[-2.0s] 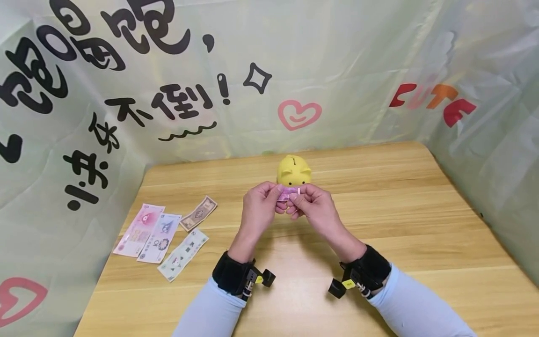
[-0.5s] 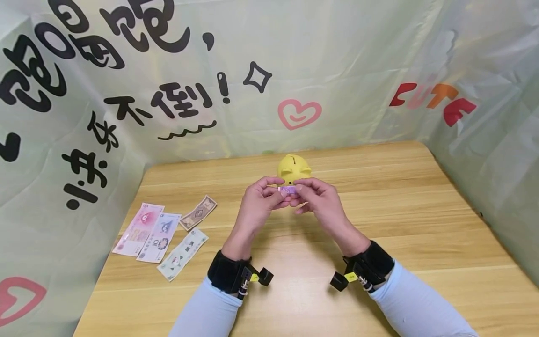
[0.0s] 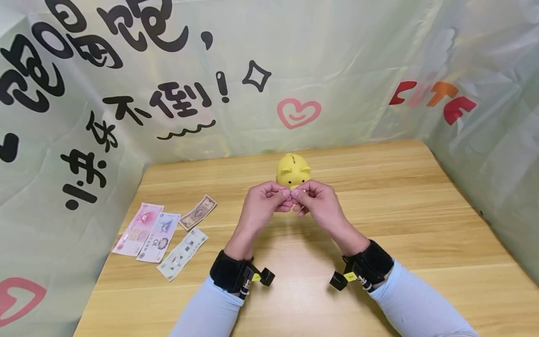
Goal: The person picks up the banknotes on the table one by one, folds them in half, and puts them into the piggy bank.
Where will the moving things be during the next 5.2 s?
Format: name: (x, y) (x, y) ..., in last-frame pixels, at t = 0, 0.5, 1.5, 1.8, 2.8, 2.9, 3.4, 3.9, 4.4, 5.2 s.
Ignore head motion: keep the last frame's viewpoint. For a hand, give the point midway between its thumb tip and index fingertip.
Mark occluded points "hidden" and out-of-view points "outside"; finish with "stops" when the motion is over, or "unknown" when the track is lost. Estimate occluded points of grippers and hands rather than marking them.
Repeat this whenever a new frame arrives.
purple banknote: (291, 193) (291, 192) (304, 151) (299, 151) (293, 156) (293, 156) hidden hidden hidden hidden
left hand: (294, 192) (290, 193) (297, 162) (302, 163) (298, 163) (297, 163) (297, 162) (297, 163) (298, 163) (286, 169)
right hand: (297, 194) (301, 191) (309, 145) (304, 145) (298, 154) (298, 155) (299, 158) (301, 160) (301, 161) (309, 160)

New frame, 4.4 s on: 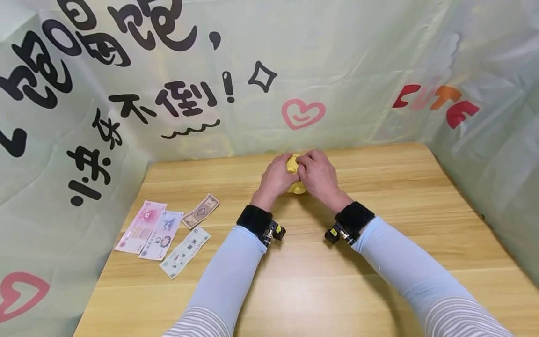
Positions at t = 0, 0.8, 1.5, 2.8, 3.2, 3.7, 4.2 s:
small brown banknote: (201, 211) (201, 211) (201, 211) (285, 214) (281, 213) (280, 216) (292, 206)
left hand: (301, 163) (290, 169) (231, 196) (289, 213) (281, 215) (279, 216) (291, 207)
right hand: (305, 162) (313, 161) (334, 177) (323, 185) (322, 186) (320, 188) (307, 192)

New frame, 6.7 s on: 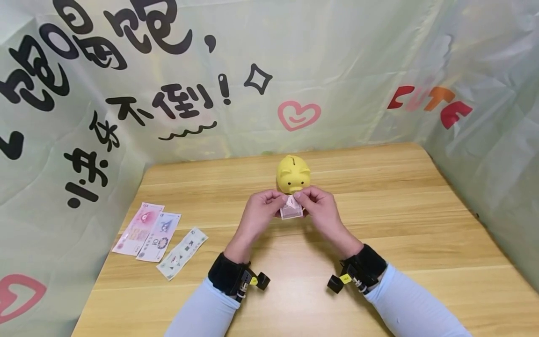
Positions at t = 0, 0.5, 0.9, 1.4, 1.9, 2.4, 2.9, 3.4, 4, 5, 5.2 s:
small brown banknote: (291, 207) (282, 201) (288, 194) (289, 196) (292, 199) (290, 200) (289, 204) (287, 203) (288, 197) stops
right hand: (300, 196) (291, 207) (299, 197) (302, 192) (304, 196) (301, 193) (297, 199) (296, 201) (297, 195) (295, 200) (295, 202)

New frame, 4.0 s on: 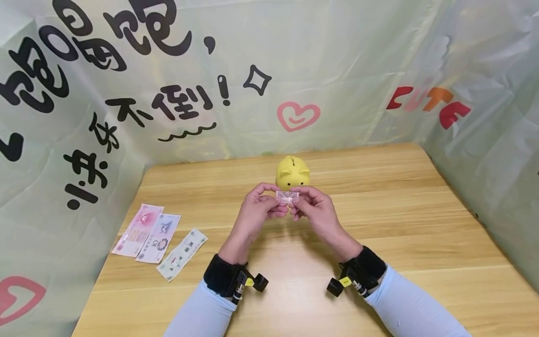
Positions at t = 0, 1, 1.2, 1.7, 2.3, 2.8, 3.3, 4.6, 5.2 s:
small brown banknote: (288, 198) (287, 202) (289, 200) (291, 198) (297, 167) (297, 157) (294, 159) hidden hidden
left hand: (285, 196) (292, 199) (293, 202) (291, 199) (286, 175) (297, 166) stops
right hand: (297, 196) (294, 200) (295, 202) (298, 199) (309, 162) (303, 149) (300, 147) (298, 162) (299, 165)

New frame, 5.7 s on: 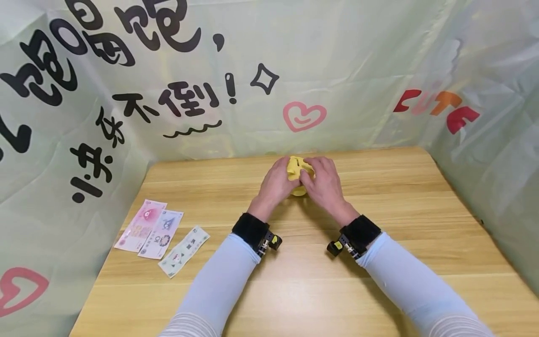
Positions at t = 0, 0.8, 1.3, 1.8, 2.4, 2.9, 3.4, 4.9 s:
pale green banknote: (184, 251) (180, 254) (219, 235) (257, 218) (259, 231) (287, 199) (281, 189) (290, 186)
left hand: (301, 169) (235, 215) (273, 218) (285, 213) (270, 218) (289, 189) (278, 177) (286, 188)
right hand: (309, 165) (329, 182) (326, 185) (325, 184) (322, 185) (298, 182) (289, 201) (304, 184)

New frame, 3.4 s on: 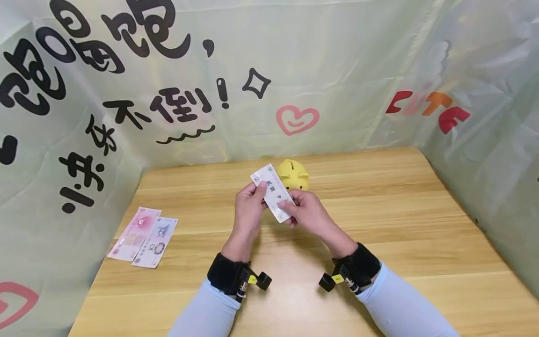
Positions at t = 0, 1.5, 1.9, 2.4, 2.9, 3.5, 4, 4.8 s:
pale green banknote: (275, 193) (284, 190) (285, 202) (282, 202) (280, 204) (283, 188) (282, 189) (285, 193)
left hand: (272, 181) (280, 192) (277, 192) (279, 189) (282, 192) (278, 189) stops
right hand: (284, 205) (298, 187) (297, 189) (294, 188) (287, 200) (292, 195) (295, 188) (298, 190)

